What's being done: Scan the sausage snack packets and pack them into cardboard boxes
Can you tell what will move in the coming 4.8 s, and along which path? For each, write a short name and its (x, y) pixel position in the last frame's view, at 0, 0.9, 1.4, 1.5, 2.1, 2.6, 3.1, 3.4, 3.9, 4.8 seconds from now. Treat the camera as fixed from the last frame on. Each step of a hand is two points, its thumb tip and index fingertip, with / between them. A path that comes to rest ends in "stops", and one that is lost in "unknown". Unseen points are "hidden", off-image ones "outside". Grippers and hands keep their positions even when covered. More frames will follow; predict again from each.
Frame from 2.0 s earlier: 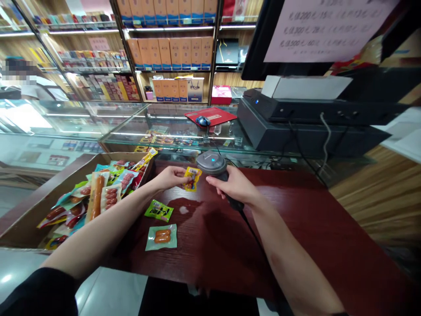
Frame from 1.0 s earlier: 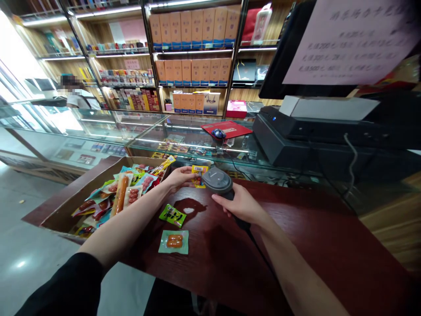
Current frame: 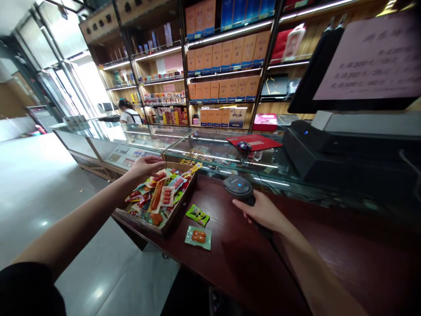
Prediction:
gray handheld barcode scanner: (239, 188) (257, 180) (258, 180) (254, 182) (242, 189) (242, 188) (243, 187) (239, 189) (243, 186) (265, 179)
bright green snack packet: (198, 215) (198, 215) (222, 208) (228, 206) (224, 179) (223, 180) (214, 172) (175, 162) hidden hidden
green twin-sausage packet with clear back: (199, 237) (238, 227) (238, 225) (238, 225) (238, 225) (238, 225) (238, 225) (238, 225) (238, 225) (245, 224)
left hand: (168, 164)/(164, 163) (247, 235)/(245, 214) unknown
right hand: (233, 202)/(239, 200) (249, 194)/(255, 194) (249, 193)/(257, 193) (247, 194)/(253, 194) (237, 200)/(238, 197) (237, 201)/(238, 197) (237, 199)/(243, 199) (233, 202)/(239, 201) (236, 200)/(245, 200) (256, 191)/(264, 194)

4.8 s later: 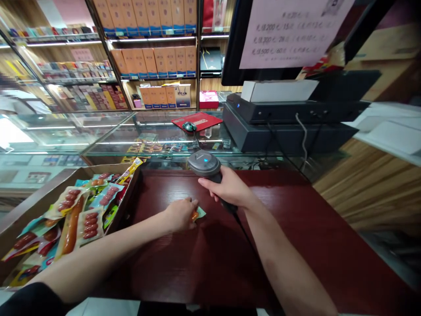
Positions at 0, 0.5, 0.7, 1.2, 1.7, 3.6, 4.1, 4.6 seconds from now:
gray handheld barcode scanner: (205, 164) (191, 176) (185, 183) (184, 185) (183, 186) outside outside (68, 283)
shallow cardboard box: (69, 224) (69, 224) (69, 224) (69, 224) (69, 224) (69, 224) (57, 233) (143, 249)
green twin-sausage packet with clear back: (197, 213) (169, 169) (168, 168) (167, 169) (167, 169) (29, 218) (29, 218) outside
pile of assorted sausage snack packets: (76, 219) (76, 219) (76, 219) (76, 219) (76, 219) (76, 219) (76, 219) (150, 236)
left hand: (195, 228)/(197, 212) (174, 168)/(171, 165) (173, 167)/(169, 164) (172, 166)/(170, 163) (172, 166)/(168, 163) (23, 305)/(76, 247) (25, 308)/(37, 280) (84, 295)/(91, 267)
right hand: (199, 181)/(207, 182) (188, 193)/(193, 188) (183, 200)/(185, 192) stops

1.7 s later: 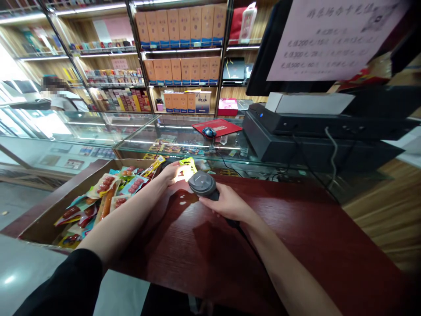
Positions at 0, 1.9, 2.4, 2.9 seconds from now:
gray handheld barcode scanner: (203, 185) (67, 249) (46, 274) (103, 252)
shallow cardboard box: (95, 204) (95, 204) (95, 211) (165, 236)
green twin-sausage packet with clear back: (187, 169) (95, 190) (95, 190) (187, 274)
pile of assorted sausage snack packets: (105, 198) (105, 198) (105, 198) (170, 227)
left hand: (192, 167)/(189, 163) (91, 252)/(118, 220) (74, 263)/(81, 244) (114, 265)/(119, 244)

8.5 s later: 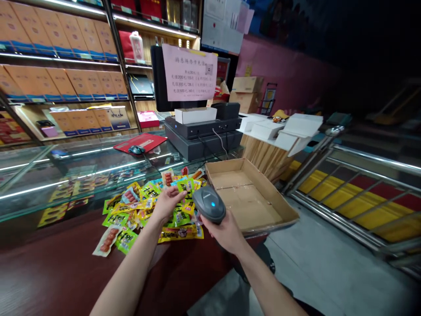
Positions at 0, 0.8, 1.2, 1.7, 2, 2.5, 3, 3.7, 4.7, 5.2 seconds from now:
gray handheld barcode scanner: (209, 205) (249, 197) (257, 209) (246, 214) (253, 212) (185, 194) (183, 190) (184, 189) (279, 201) (221, 195)
bright green snack packet: (184, 186) (226, 176) (227, 186) (217, 194) (195, 180) (164, 172) (167, 175) (164, 173) (260, 219) (260, 219)
left hand: (189, 192)/(184, 194) (231, 180)/(227, 179) (229, 187)/(225, 187) (218, 197)/(214, 195) (199, 183)/(193, 183) (166, 175)/(166, 173) (169, 176)/(169, 173) (165, 175)/(165, 174) (221, 181)/(216, 178) (188, 197)/(187, 191)
right hand: (201, 217)/(203, 220) (243, 208)/(239, 205) (247, 215)/(244, 213) (239, 224)/(236, 222) (238, 223)/(234, 221) (178, 206)/(180, 213) (176, 203)/(175, 204) (175, 201)/(180, 208) (262, 205)/(263, 221) (208, 205)/(212, 216)

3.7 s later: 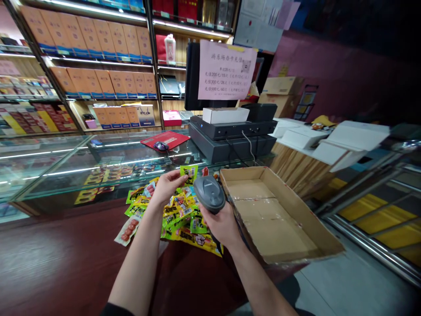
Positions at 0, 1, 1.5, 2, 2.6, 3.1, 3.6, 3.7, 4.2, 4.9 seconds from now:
gray handheld barcode scanner: (209, 194) (337, 231) (254, 209) (236, 209) (214, 204) (214, 203) (217, 203) (224, 205) (327, 240) (332, 251)
bright green snack packet: (189, 174) (297, 243) stops
long yellow single-sausage packet: (216, 214) (216, 214) (216, 214) (211, 200) (199, 195) (198, 193) (198, 194) (200, 196) (239, 195) (268, 216)
left hand: (190, 176)/(188, 175) (252, 192)/(244, 187) (210, 202)/(207, 195) (210, 207)/(210, 197) (206, 203)/(198, 196) (204, 203)/(200, 195) (205, 204)/(197, 195) (208, 201)/(200, 193) (257, 203)/(243, 195) (269, 208)/(255, 198)
right hand: (199, 207)/(203, 215) (310, 232)/(309, 252) (237, 218)/(241, 232) (223, 217)/(224, 227) (204, 216)/(204, 218) (204, 215)/(205, 221) (205, 215)/(205, 217) (213, 218)/(213, 223) (302, 243)/(304, 265) (307, 254)/(310, 273)

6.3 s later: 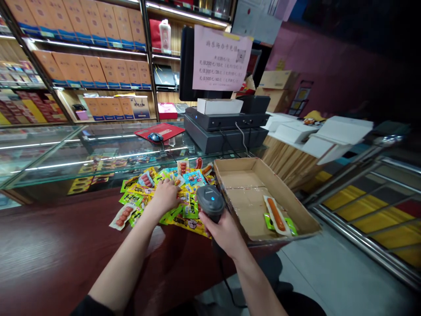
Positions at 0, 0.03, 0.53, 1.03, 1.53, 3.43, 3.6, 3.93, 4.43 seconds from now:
gray handheld barcode scanner: (210, 202) (210, 202) (192, 172) (175, 177) (179, 177) (205, 162) (205, 200) (396, 219) (397, 237)
small yellow snack packet: hidden hidden (169, 170) (161, 165) (167, 166) (238, 176) (238, 157) (302, 186) (333, 231)
left hand: (180, 199)/(179, 194) (180, 199)/(180, 194) (174, 175)/(168, 170) (165, 169)/(161, 167) (171, 170)/(168, 167) (244, 179)/(234, 172) (240, 163)/(227, 154) (307, 191)/(288, 178) (240, 201)/(233, 190)
right hand: (201, 213)/(203, 211) (201, 214)/(203, 213) (183, 184)/(187, 187) (166, 190)/(168, 191) (171, 190)/(173, 193) (194, 165)/(193, 160) (208, 166)/(201, 167) (366, 210)/(349, 213) (370, 228)/(354, 229)

